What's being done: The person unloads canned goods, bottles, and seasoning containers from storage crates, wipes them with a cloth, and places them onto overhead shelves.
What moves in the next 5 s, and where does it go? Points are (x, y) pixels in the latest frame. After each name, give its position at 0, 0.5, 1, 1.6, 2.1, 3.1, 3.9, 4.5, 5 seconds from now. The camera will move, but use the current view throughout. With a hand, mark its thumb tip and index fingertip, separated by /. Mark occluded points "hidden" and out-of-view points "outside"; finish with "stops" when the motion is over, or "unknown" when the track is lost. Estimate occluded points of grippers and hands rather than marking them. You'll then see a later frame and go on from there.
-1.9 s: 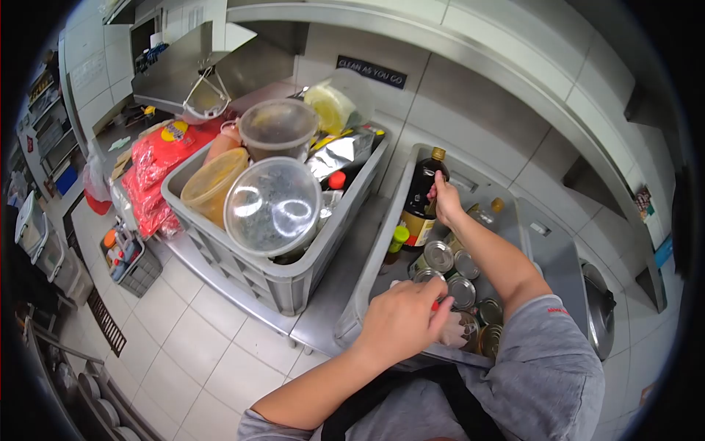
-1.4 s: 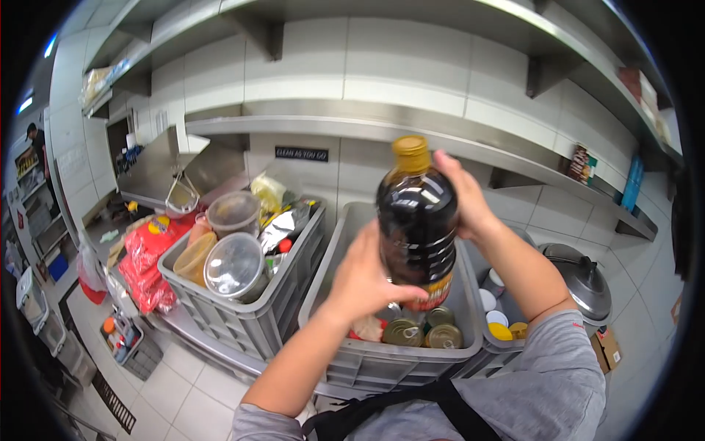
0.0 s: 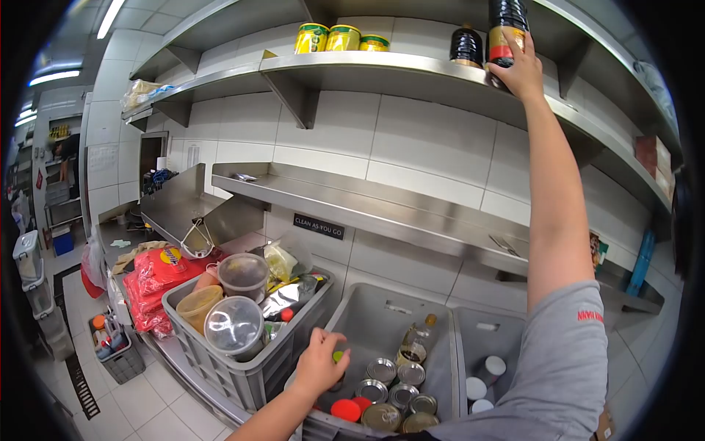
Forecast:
dark soy sauce bottle: (508, 33) (489, 44) hidden hidden hidden (484, 52) stops
clear, nearly empty sauce bottle: (416, 342) (416, 342) (416, 342) (416, 342) (409, 338) (580, 215) (541, 57) (524, 61) hidden
beige wiping cloth: hidden hidden (333, 380) (386, 393) (373, 403) (494, 363) (341, 380) (334, 385) (330, 377)
left hand: (346, 352)/(340, 338) (350, 359)/(344, 350) (338, 343)/(337, 338) (409, 341)/(411, 338) (389, 359)/(388, 349) (579, 227)/(544, 193) (373, 336)/(353, 312) (368, 339)/(350, 314) (356, 331)/(352, 316)
right hand: (491, 60)/(501, 26) (482, 60)/(492, 53) (443, 229)/(443, 211) (450, 369)/(450, 362) (410, 322)/(416, 314) (545, 293)/(555, 278) (541, 60)/(547, 42) (518, 75)/(535, 81) (482, 179)/(486, 151)

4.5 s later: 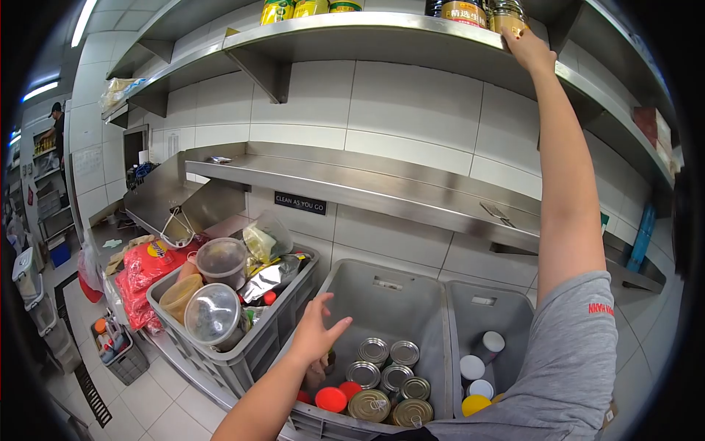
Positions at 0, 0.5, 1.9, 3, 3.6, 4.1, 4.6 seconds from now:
beige wiping cloth: (316, 373) (311, 364) hidden (541, 399) (551, 408) (357, 390) (339, 390)
green pineapple chunks can: (363, 376) (363, 376) (379, 300) (534, 373) (616, 283) (576, 53) hidden
left hand: (349, 322)/(329, 295) (337, 313)/(331, 298) (377, 347)/(353, 291) (582, 321)/(589, 296) (561, 357)/(557, 336) (333, 346)/(334, 327) (302, 348)/(304, 336)
right hand: (501, 29)/(521, 37) (464, 138)/(469, 108) (388, 324)/(365, 261) (523, 402)/(576, 359) (597, 325)/(639, 271) (582, 46)/(591, 50) (396, 299)/(388, 282)

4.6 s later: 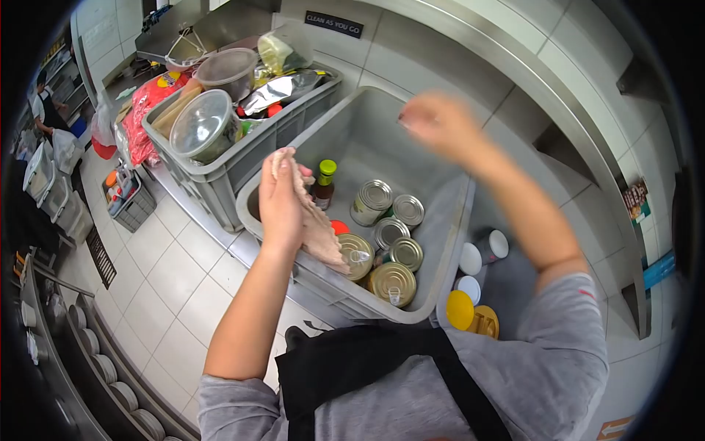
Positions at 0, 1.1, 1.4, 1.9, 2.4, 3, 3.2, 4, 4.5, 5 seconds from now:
beige wiping cloth: (316, 226) (516, 258) (622, 223) (325, 180) (322, 162) (320, 149) (343, 140) hidden (529, 222) (640, 125)
green pineapple chunks can: (371, 202) (547, 90) hidden hidden hidden hidden hidden hidden hidden hidden
green pineapple chunks can: (407, 212) (407, 212) (407, 212) (407, 212) (406, 212) (379, 149) (430, 159) hidden (609, 122) hidden
left hand: (283, 160)/(291, 147) (538, 66)/(577, 117) unknown
right hand: (417, 130)/(413, 108) (530, 186)/(629, 160) unknown

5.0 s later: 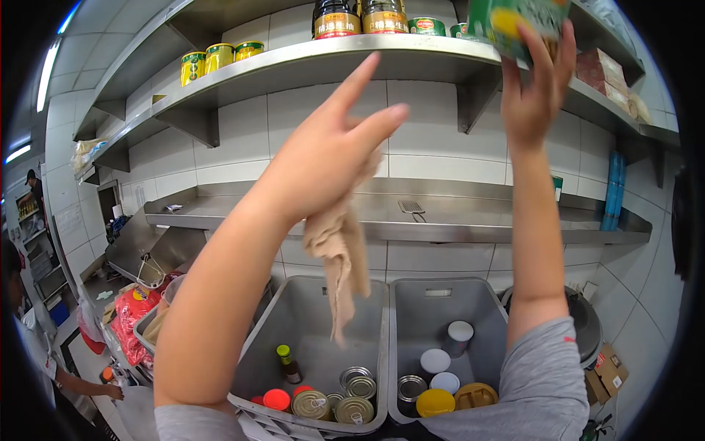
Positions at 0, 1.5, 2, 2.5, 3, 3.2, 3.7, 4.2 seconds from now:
beige wiping cloth: (339, 254) hidden hidden (471, 398) (403, 429) (358, 424) (357, 424) (352, 420)
green pineapple chunks can: (518, 22) hidden (445, 17) stops
green pineapple chunks can: (355, 376) (320, 367) (279, 378) (541, 307) (521, 18) (486, 22) (488, 24) hidden
left hand: (398, 124)/(373, 81) (284, 360)/(271, 336) (330, 369)/(249, 333) (470, 308)/(487, 289) (402, 371)/(390, 348) (338, 370)/(321, 357) (334, 372)/(321, 361) (321, 369)/(313, 359)
right hand: (496, 54)/(516, 29) (339, 368)/(326, 344) (348, 408)/(338, 397) (508, 345)/(556, 299) (513, 29)/(509, 7) (490, 38)/(494, 20) (468, 47)/(473, 22) (504, 220)/(498, 169)

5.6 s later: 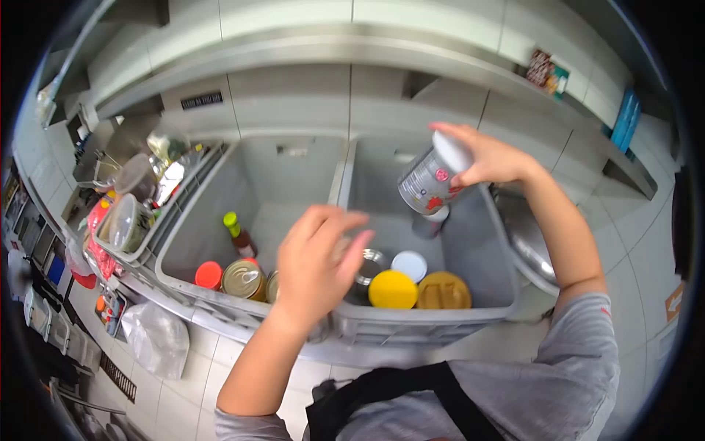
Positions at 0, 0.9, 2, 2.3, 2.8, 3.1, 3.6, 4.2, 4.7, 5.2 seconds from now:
beige wiping cloth: hidden (546, 215) (300, 276) (362, 280) (550, 275) (623, 246) (413, 351) (295, 285) (295, 288) (335, 289)
gray canister with white lid: (431, 222) (431, 222) (424, 222) (419, 223) (649, 145) hidden hidden hidden hidden hidden
pink jar with white lid: (409, 266) (409, 266) (409, 266) (409, 266) (409, 266) (409, 266) (409, 266) (409, 266) (402, 245) (460, 177)
left hand: (358, 236)/(354, 211) (553, 119)/(560, 52) (298, 217)/(287, 198) (319, 227)/(311, 209) (609, 223)/(558, 103) unknown

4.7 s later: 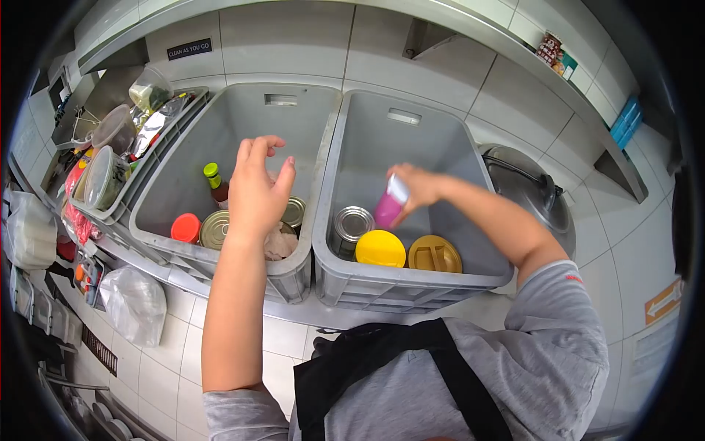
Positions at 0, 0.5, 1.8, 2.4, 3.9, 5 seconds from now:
beige wiping cloth: (280, 240) (334, 236) (333, 212) (517, 245) (319, 190) (388, 245)
green pineapple chunks can: (352, 227) hidden (360, 217) (591, 145) hidden hidden
pink jar with white lid: (392, 203) (478, 127) (582, 76) stops
yellow seasoning canister: (380, 250) (380, 250) (380, 250) (380, 250) (380, 250) (421, 222)
left hand: (289, 161)/(279, 143) (480, 200)/(442, 99) (336, 155)/(325, 140) (569, 146)/(540, 97) (296, 125)/(288, 109) (415, 249)/(419, 183)
right hand: (406, 215)/(388, 178) (498, 168)/(524, 76) (356, 226)/(351, 191) (559, 228)/(618, 193) (486, 228)/(471, 190) (485, 284)/(498, 261)

